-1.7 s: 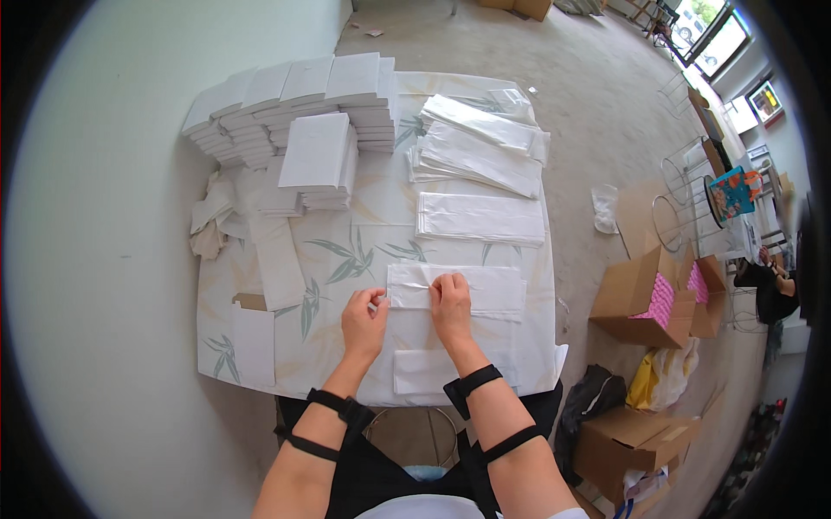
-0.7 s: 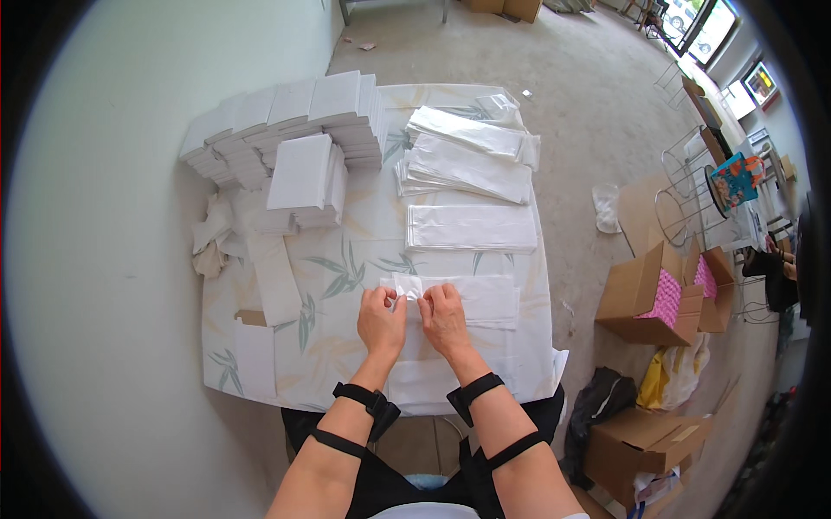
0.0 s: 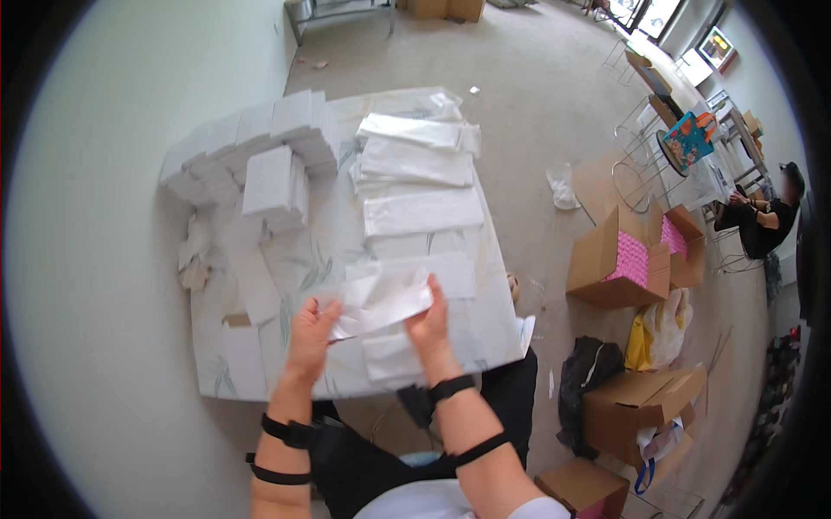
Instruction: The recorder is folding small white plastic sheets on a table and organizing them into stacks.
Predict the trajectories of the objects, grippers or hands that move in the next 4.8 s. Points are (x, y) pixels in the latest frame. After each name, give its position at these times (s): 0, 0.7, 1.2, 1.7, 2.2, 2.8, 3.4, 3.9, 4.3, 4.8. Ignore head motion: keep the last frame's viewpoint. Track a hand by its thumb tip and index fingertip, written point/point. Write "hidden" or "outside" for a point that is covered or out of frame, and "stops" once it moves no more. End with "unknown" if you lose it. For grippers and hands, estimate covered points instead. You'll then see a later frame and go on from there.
white plastic sheet: (380, 302) (369, 360) (368, 360) stops
left hand: (333, 303)/(336, 299) (314, 362)/(313, 358) (318, 361)/(310, 357) (409, 379)/(405, 365) (408, 367)/(404, 363) stops
right hand: (433, 276)/(414, 270) (426, 350)/(432, 349) (423, 350)/(433, 352) (433, 343)/(434, 355) (434, 344)/(424, 354) (422, 361)/(422, 356) (419, 365)/(421, 361) (412, 366)/(415, 362) (422, 365)/(423, 362) (419, 364)/(424, 365)

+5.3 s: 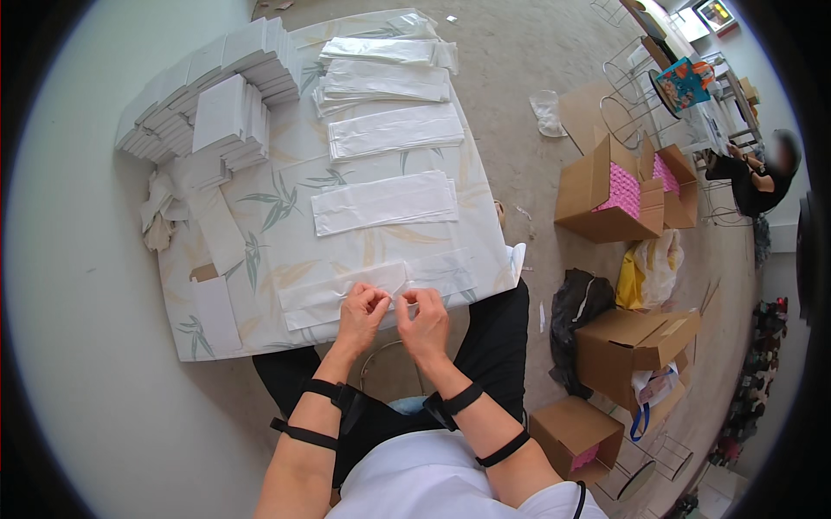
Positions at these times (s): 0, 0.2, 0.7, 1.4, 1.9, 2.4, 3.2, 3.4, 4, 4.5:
white plastic sheet: (340, 297) (343, 296) (343, 297) (343, 296) (344, 295) (344, 297) (351, 295) (327, 297) (368, 291) (376, 290)
right hand: (404, 299)/(410, 296) (399, 299)/(403, 299) (408, 299)/(412, 302) (413, 301)/(418, 305) (409, 301)/(411, 303) (413, 295)/(410, 287) (414, 289)/(405, 278) (416, 283)/(409, 274) (467, 270)/(482, 263) (465, 270)/(478, 264)

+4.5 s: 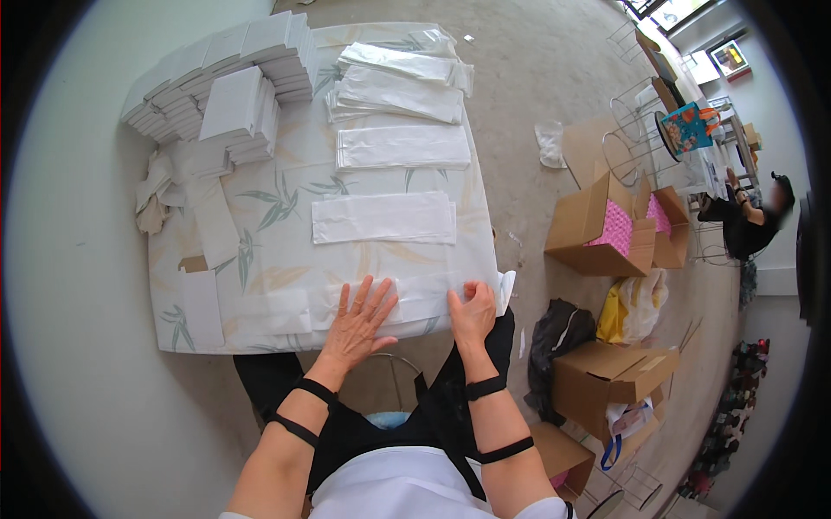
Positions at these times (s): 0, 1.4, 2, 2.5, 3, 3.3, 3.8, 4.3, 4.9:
white plastic sheet: (364, 304) (347, 306) (353, 305) (352, 305) (328, 306) (315, 307) (361, 308) (371, 303) (384, 300)
left hand: (393, 337)/(395, 297) (382, 311)/(366, 282) (337, 302)/(314, 287) (336, 304)/(315, 285) (251, 323)/(231, 321) (259, 321)/(251, 328) (323, 342)/(310, 309) (315, 335)/(326, 302) unknown
right hand: (453, 293)/(467, 289) (392, 308)/(401, 292) (405, 294)/(412, 298) (400, 293)/(409, 298) (430, 303)/(433, 307) (375, 334)/(381, 330) (426, 292)/(427, 289) (443, 285)/(446, 284) (450, 281)/(458, 286)

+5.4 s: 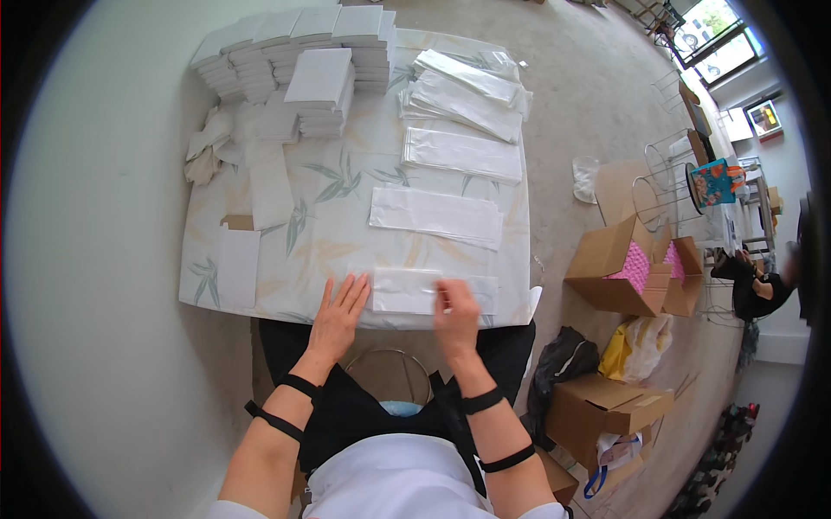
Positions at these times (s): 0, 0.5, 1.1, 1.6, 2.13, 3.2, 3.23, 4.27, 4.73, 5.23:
left hand: (352, 314)/(369, 286) (372, 303)/(367, 294) (360, 299)/(351, 295) (365, 303)/(359, 301) (403, 313)/(399, 309) (377, 299)/(379, 284) (377, 298)/(378, 284) (368, 216)/(366, 212) (390, 217)/(380, 219) (383, 200)/(372, 196)
right hand: (444, 292)/(447, 283) (399, 290)/(399, 282) (398, 289)/(398, 280) (398, 287)/(398, 279) (400, 294)/(407, 300) (444, 292)/(458, 292) (451, 290)/(465, 291) (414, 219)/(418, 218) stops

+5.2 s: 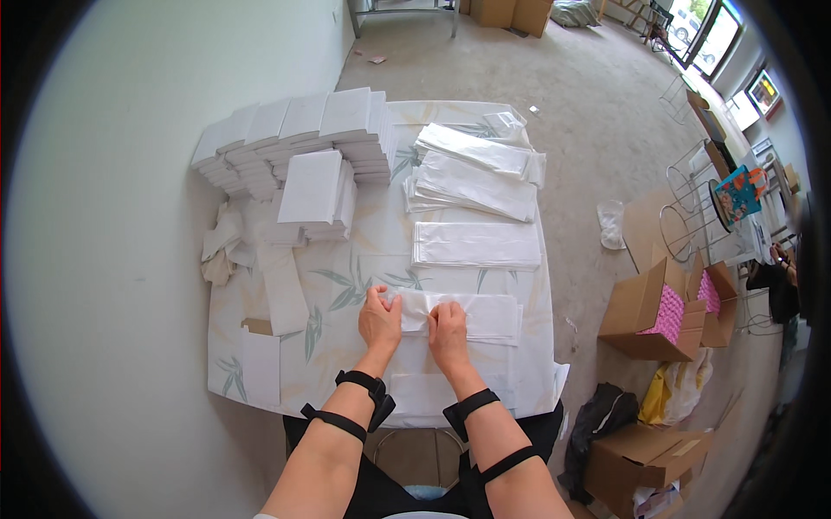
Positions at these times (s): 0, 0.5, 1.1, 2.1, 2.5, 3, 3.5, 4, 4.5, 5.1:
white plastic sheet: (452, 315) (441, 314) (390, 420) (366, 439) (395, 393) (402, 390) (401, 392) stops
left hand: (399, 299)/(387, 294) (383, 305)/(378, 306) (337, 412)/(340, 404) (302, 423)/(310, 414) (333, 379)/(332, 377) (358, 389)/(351, 377) (445, 415)/(439, 400) (434, 404)/(432, 400) stops
right hand: (432, 318)/(436, 316) (420, 336)/(415, 338) (461, 416)/(456, 415) (431, 428)/(425, 421) (450, 389)/(462, 382) (453, 386)/(469, 385) (469, 380)/(459, 387) (453, 396)/(450, 394) (442, 408)/(444, 401) (440, 409)/(443, 405)

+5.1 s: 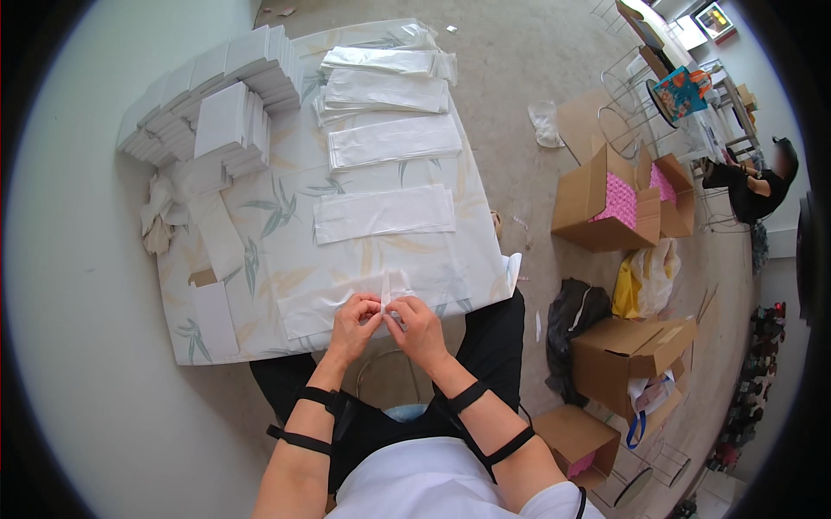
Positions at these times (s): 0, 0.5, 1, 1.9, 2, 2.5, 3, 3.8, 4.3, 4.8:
white plastic sheet: (340, 305) (337, 305) (338, 305) (337, 305) (343, 304) (343, 305) (353, 301) (332, 304) (351, 301) (357, 299)
left hand: (382, 314)/(381, 310) (383, 314)/(382, 309) (383, 315)/(382, 310) (382, 313)/(380, 312) (383, 313)/(381, 313) (384, 302)/(379, 305) (376, 300)/(374, 308) (269, 330)/(243, 312) (333, 330)/(317, 286) (334, 329)/(322, 286)
right hand: (391, 315)/(392, 309) (392, 315)/(393, 310) (396, 315)/(398, 308) (397, 309)/(403, 294) (396, 307)/(404, 289) (391, 304)/(401, 282) (417, 284)/(435, 260) (432, 277)/(431, 269) (445, 295)/(444, 285) (453, 288)/(454, 279)

